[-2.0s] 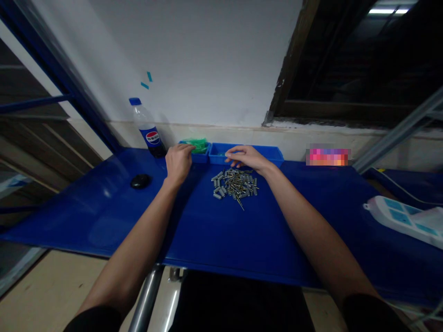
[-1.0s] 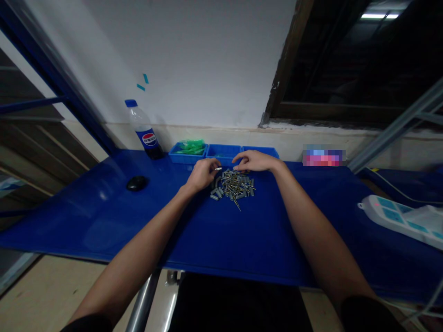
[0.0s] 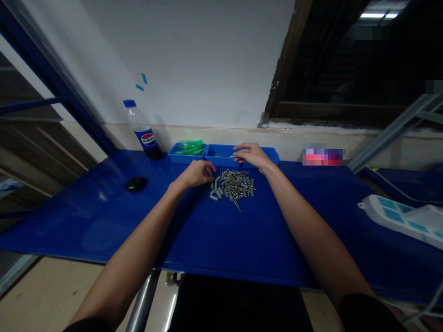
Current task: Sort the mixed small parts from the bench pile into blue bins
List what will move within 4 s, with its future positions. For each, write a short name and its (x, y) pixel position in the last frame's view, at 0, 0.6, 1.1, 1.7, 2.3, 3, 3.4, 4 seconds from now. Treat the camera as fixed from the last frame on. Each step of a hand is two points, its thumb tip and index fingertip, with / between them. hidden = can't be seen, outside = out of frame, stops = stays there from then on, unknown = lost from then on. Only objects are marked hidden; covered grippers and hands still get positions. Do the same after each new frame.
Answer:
small gray wall plug: hidden (220, 168) (224, 166) (234, 153) hidden hidden hidden hidden
small gray wall plug: hidden hidden hidden hidden (220, 166) (224, 166) (227, 164) (234, 156)
left hand: (213, 179)/(216, 173) (218, 169)/(220, 165) (226, 170)/(222, 164) (218, 180)/(222, 175) (220, 168)/(221, 166) (227, 169)/(221, 165) (226, 170)/(223, 164) (214, 181)/(219, 176)
right hand: (233, 154)/(232, 151) (228, 165)/(226, 163) (226, 165)/(226, 164) (234, 154)/(234, 151) (231, 158)/(230, 157) (227, 165)/(226, 163) (228, 162)/(229, 158) (234, 153)/(233, 150)

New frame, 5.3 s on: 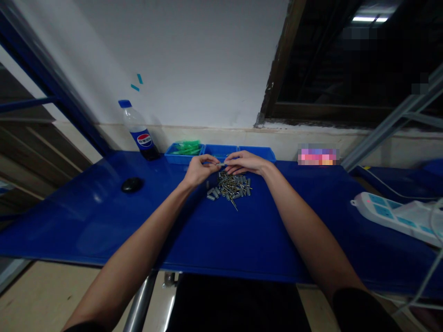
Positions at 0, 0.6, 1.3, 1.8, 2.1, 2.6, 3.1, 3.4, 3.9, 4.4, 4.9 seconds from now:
small gray wall plug: (222, 164) (229, 156) hidden hidden hidden hidden hidden hidden hidden hidden hidden
small gray wall plug: hidden hidden (220, 166) (222, 170) (228, 157) hidden hidden hidden hidden hidden hidden
left hand: (223, 167)/(219, 165) (213, 183)/(213, 177) (222, 171)/(220, 165) (225, 172)/(218, 166) (222, 177)/(225, 173) (215, 179)/(220, 178) (214, 173)/(218, 167) (222, 169)/(219, 159) (223, 176)/(222, 169) (216, 178)/(222, 173) (216, 173)/(221, 163)
right hand: (224, 164)/(225, 164) (228, 155)/(228, 152) (223, 162)/(225, 163) (222, 169)/(222, 167) (229, 158)/(229, 156) (231, 155)/(229, 154) (231, 156)/(229, 155) (225, 166)/(222, 164) (229, 161)/(231, 163) (245, 149)/(244, 149) (232, 160)/(231, 159)

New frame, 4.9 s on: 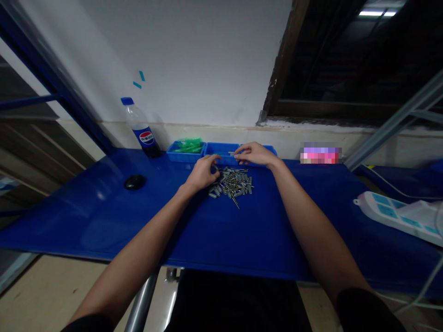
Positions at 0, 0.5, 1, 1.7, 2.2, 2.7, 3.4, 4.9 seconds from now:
small gray wall plug: hidden (223, 164) (230, 154) hidden hidden hidden hidden hidden
metal screw: hidden hidden hidden (221, 168) (229, 162) hidden hidden hidden
left hand: (217, 171)/(223, 161) (223, 166)/(223, 159) (221, 174)/(232, 171) (222, 170)/(224, 165) (225, 169)/(229, 162) (217, 172)/(223, 170) (221, 166)/(222, 159) (220, 162)/(223, 157)
right hand: (234, 158)/(233, 157) (224, 163)/(225, 163) (230, 153)/(229, 148) (229, 160)/(228, 160) (231, 159)/(230, 160) (247, 148)/(247, 147) (233, 156)/(233, 156) (226, 159)/(225, 158)

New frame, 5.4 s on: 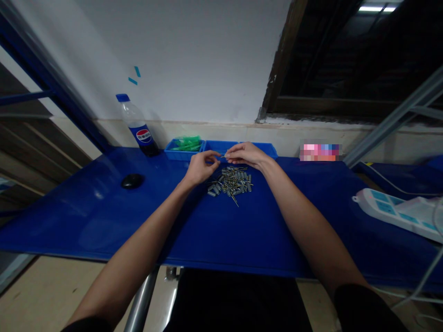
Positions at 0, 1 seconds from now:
metal screw: (224, 158) (242, 143)
right hand: (225, 157)/(226, 156) (242, 143)/(241, 143)

